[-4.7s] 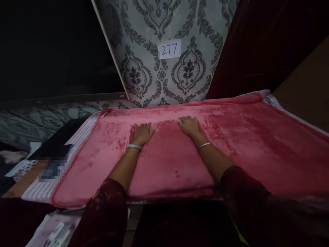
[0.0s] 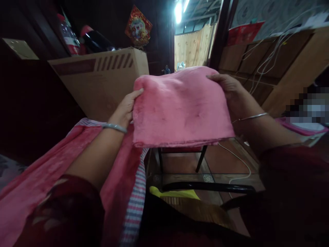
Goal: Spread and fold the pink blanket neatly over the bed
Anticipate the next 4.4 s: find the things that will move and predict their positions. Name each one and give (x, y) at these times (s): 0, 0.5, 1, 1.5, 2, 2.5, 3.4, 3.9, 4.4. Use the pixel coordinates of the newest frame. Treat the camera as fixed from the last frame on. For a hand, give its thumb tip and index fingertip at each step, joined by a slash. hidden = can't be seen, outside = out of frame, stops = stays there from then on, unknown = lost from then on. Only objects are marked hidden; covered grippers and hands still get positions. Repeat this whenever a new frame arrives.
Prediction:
small folded pink blanket: (182, 110) (196, 115) (196, 116) (157, 132) stops
left hand: (144, 91)/(147, 93) (167, 98)/(166, 100) (168, 99)/(166, 99) (141, 146)/(138, 138) outside outside unknown

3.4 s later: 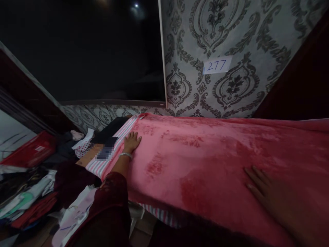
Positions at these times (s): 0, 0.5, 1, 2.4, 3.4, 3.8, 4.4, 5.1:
large pink fleece blanket: (226, 165) (215, 165) (218, 166) (222, 151) stops
left hand: (140, 137)/(137, 133) (128, 138)/(127, 138) (125, 138)/(125, 137) (196, 136)/(194, 131) (194, 136)/(190, 129) (195, 136)/(193, 130) (196, 137)/(194, 130) (207, 151)/(206, 142)

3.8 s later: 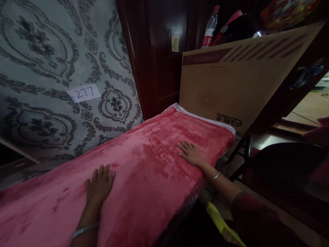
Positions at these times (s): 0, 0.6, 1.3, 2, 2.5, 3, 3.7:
large pink fleece blanket: (129, 175) (129, 175) (129, 175) (147, 165) (150, 164) (149, 165) (147, 164)
left hand: (111, 172)/(107, 166) (112, 173)/(108, 167) (129, 179)/(126, 169) (130, 180)/(127, 170) (130, 180)/(126, 170) (130, 181)/(126, 171) (123, 181)/(120, 173)
right hand: (178, 153)/(176, 145) (178, 153)/(176, 145) (212, 136)/(209, 130) (229, 133)/(229, 131) (231, 129)/(233, 128) (232, 131)/(231, 131) (194, 122)/(193, 120)

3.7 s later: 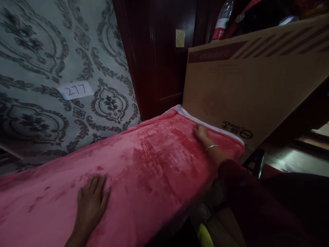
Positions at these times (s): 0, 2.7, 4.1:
large pink fleece blanket: (134, 172) (100, 223) (100, 223)
left hand: (105, 188)/(105, 177) outside outside
right hand: (196, 129)/(195, 126) (122, 183)/(122, 175) (161, 160)/(163, 151)

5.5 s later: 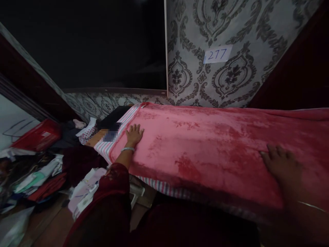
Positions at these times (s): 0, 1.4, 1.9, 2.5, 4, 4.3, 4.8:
large pink fleece blanket: (216, 148) (216, 148) (209, 147) (206, 142) (210, 139) (207, 141) (205, 143)
left hand: (142, 130)/(139, 125) (135, 143)/(137, 141) (138, 129)/(141, 129) (138, 128)/(140, 129) (135, 123)/(137, 124) (138, 124)/(139, 126) (146, 129)/(145, 131)
right hand: (264, 150)/(268, 145) (262, 164)/(257, 160) (217, 140)/(215, 140) (212, 135)/(210, 136) (216, 133)/(212, 135) (211, 134)/(210, 134) (205, 136)/(205, 139)

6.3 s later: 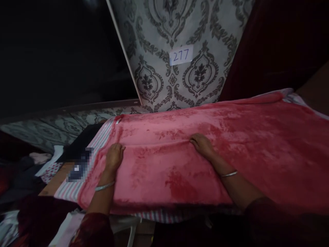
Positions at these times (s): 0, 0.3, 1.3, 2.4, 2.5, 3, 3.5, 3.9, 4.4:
large pink fleece blanket: (198, 152) (196, 149) (194, 149) (225, 156) (219, 155) (212, 155) (210, 157) (207, 152) (206, 154)
left hand: (123, 147)/(123, 151) (117, 145)/(117, 151) (118, 140)/(117, 148) (102, 115)/(86, 122) (111, 121)/(100, 126) (137, 128)/(135, 124) (200, 135)/(195, 138) (190, 130)/(184, 133) (191, 129)/(183, 133)
right hand: (190, 140)/(188, 142) (191, 138)/(189, 141) (192, 137)/(191, 141) (242, 101)/(237, 105) (231, 109)/(228, 113) (206, 123)/(204, 127) (214, 129)/(210, 131) (302, 130)/(286, 123) (274, 134)/(263, 131)

